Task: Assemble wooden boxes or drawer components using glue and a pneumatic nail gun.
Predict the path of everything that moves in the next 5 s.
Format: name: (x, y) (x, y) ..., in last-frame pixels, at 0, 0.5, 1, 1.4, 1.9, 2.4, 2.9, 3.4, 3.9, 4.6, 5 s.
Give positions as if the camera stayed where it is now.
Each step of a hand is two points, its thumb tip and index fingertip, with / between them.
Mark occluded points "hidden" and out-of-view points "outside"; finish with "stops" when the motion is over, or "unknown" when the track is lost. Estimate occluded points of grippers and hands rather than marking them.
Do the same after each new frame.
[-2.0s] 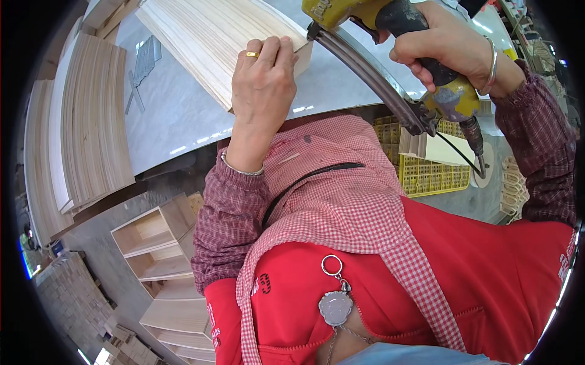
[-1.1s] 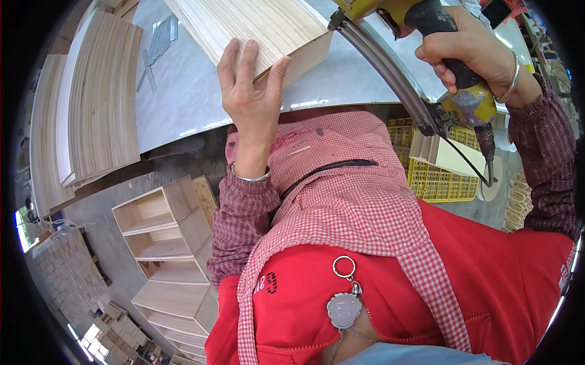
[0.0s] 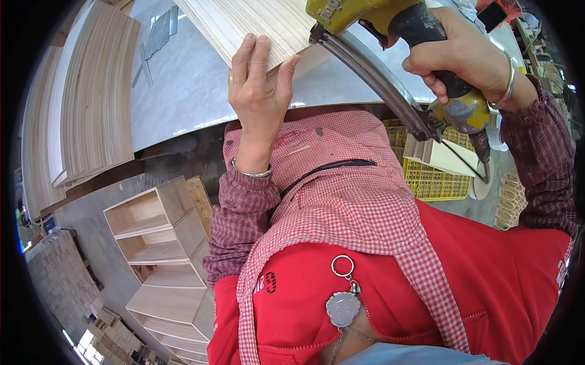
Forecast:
yellow pneumatic nail gun: (413, 47) (415, 49) (388, 53) (388, 49) (387, 49) (345, 52) (343, 48) (408, 41) (479, 64) (473, 67) (478, 61)
U-shaped wooden box frame: (256, 20) (258, 24) (252, 24) (252, 22) (263, 31) (247, 29) (245, 28) (263, 13) (254, 5) (204, 2) (239, 32)
right hand: (406, 67)/(412, 68) (409, 71)/(408, 65) (388, 80)/(386, 74) (391, 76)/(388, 72) (390, 75)/(375, 64) (361, 81)/(342, 65) (358, 79)/(338, 61) (421, 70)/(414, 56) (485, 83)/(488, 67) (467, 65)/(476, 54) (439, 57)/(442, 46)

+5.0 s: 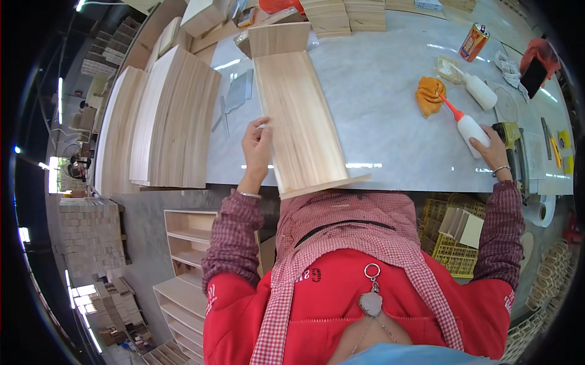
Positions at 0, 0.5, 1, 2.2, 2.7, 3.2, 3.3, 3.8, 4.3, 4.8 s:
U-shaped wooden box frame: (297, 114) (309, 108) (311, 109) hidden (310, 111) (310, 106) (312, 114) (317, 110) (320, 113) (313, 115)
white glue bottle with red nozzle: (471, 132) (486, 89) (284, 10) (282, 8) outside (317, 44) (307, 79) (237, 153) (250, 152) (333, 143)
left hand: (266, 131)/(268, 122) (282, 145)/(280, 133) (293, 156)/(291, 141) unknown
right hand: (476, 139)/(481, 126) (511, 97)/(510, 90) outside outside outside (384, 27)/(391, 31) (379, 42)/(389, 48) (348, 106)/(355, 94) (376, 104)/(383, 87) (440, 112)/(447, 96)

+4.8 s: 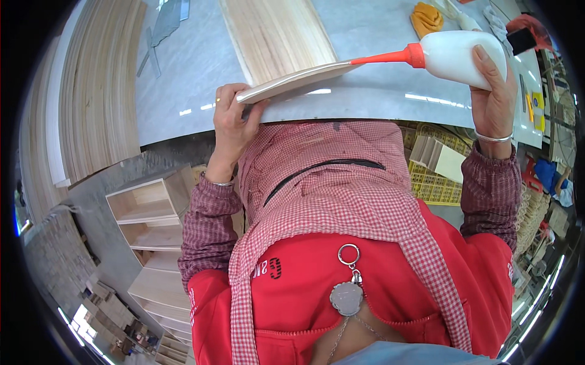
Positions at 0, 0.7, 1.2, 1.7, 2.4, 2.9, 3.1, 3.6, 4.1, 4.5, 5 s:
U-shaped wooden box frame: (276, 32) (283, 28) (277, 10) (314, 86) stops
white glue bottle with red nozzle: (457, 57) (496, 94) (494, 84) (494, 98) stops
wooden panel with pale stripe: hidden hidden hidden hidden hidden hidden hidden outside outside (296, 4) (300, 12)
left hand: (264, 102)/(258, 92) (251, 106)/(251, 92) (253, 122)/(252, 104) (71, 161)/(55, 168) (38, 193)/(33, 200) unknown
right hand: (481, 50)/(478, 35) (500, 83)/(491, 76) (464, 79)/(479, 72) (497, 87)/(500, 85) (491, 90)/(494, 82) (482, 86)/(483, 76) (472, 61)/(470, 47) (357, 14)/outside (345, 30)/(330, 17) (344, 21)/(337, 8) (347, 31)/(341, 18)

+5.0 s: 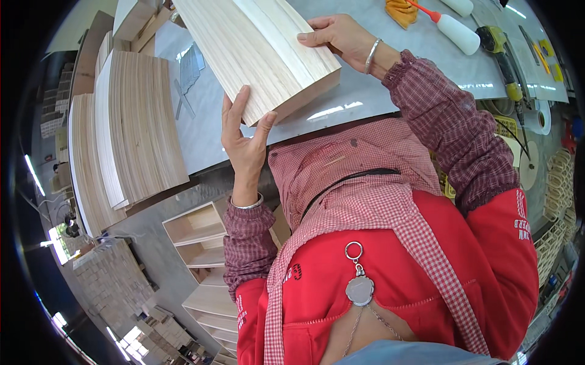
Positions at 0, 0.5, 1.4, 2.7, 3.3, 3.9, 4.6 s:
yellow pneumatic nail gun: (501, 57) (501, 57) (501, 57) (501, 57) (501, 57) (501, 57) (513, 61)
wooden panel with pale stripe: (256, 44) (262, 47) (269, 38) (268, 31) (281, 19) (265, 35) (273, 28)
right hand: (300, 40)/(299, 31) (311, 43)/(310, 35) (351, 55)/(347, 48) (336, 56)/(322, 47) (486, 49)/(486, 41) (332, 56)/(316, 49) (472, 23)/(474, 14)

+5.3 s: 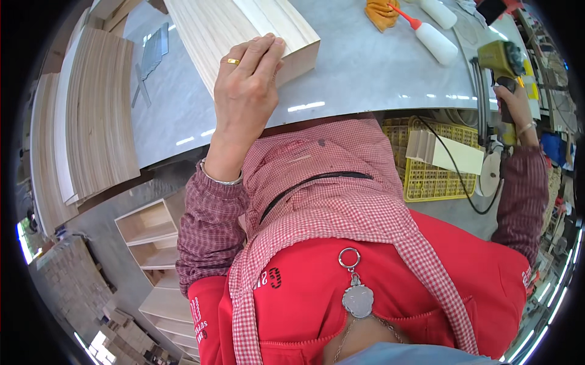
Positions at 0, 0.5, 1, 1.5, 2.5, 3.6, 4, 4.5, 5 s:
yellow pneumatic nail gun: (503, 82) (430, 64) (415, 55) (416, 51) (361, 66) (357, 50) (350, 43) (335, 35) (290, 35)
U-shaped wooden box frame: (300, 64) (300, 64) (300, 64) (298, 62) (273, 76) (263, 71) (259, 69) (253, 73) (239, 74)
wooden panel with pale stripe: (238, 23) (237, 20) (237, 21) (240, 25) (232, 36) (239, 28) (242, 25) (252, 28) (227, 29)
left hand: (273, 62)/(281, 44) (284, 60)/(289, 41) (287, 60)/(288, 41) (278, 65)/(278, 45) (261, 70)/(255, 55) unknown
right hand: (496, 87)/(497, 89) (408, 51)/(424, 70) (377, 53)/(388, 64) (401, 56)/(409, 61) (347, 65)/(369, 78) (347, 63)/(368, 72) (332, 54)/(359, 70) (317, 61)/(330, 64) (272, 70)/(284, 47)

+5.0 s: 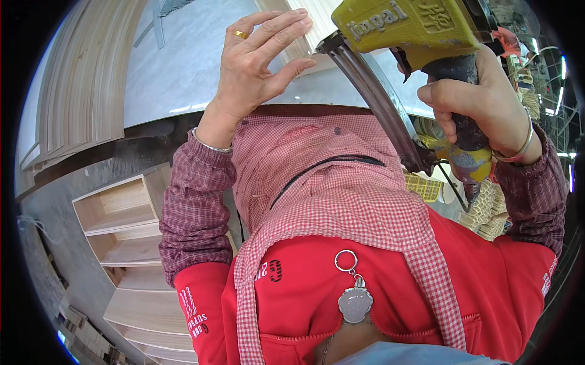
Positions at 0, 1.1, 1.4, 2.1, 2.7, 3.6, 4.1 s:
yellow pneumatic nail gun: (434, 78) (480, 98) (462, 90) stops
U-shaped wooden box frame: (322, 62) (269, 48) (266, 59) (315, 48) (318, 27) (346, 59) (349, 58)
wooden panel with pale stripe: (315, 14) (275, 21) (226, 41) (327, 17) (319, 4) (336, 1) (339, 0)
left hand: (309, 62)/(313, 30) (212, 134)/(209, 113) (209, 176)/(187, 156) (221, 14)/(222, 5) outside (315, 57)/(302, 21) (310, 59)/(305, 29)
right hand: (422, 95)/(415, 76) (472, 106)/(471, 103) (457, 96)/(463, 93) (452, 84)/(462, 74) (389, 70)/(389, 53) (371, 51)/(378, 34) (383, 54)/(385, 46)

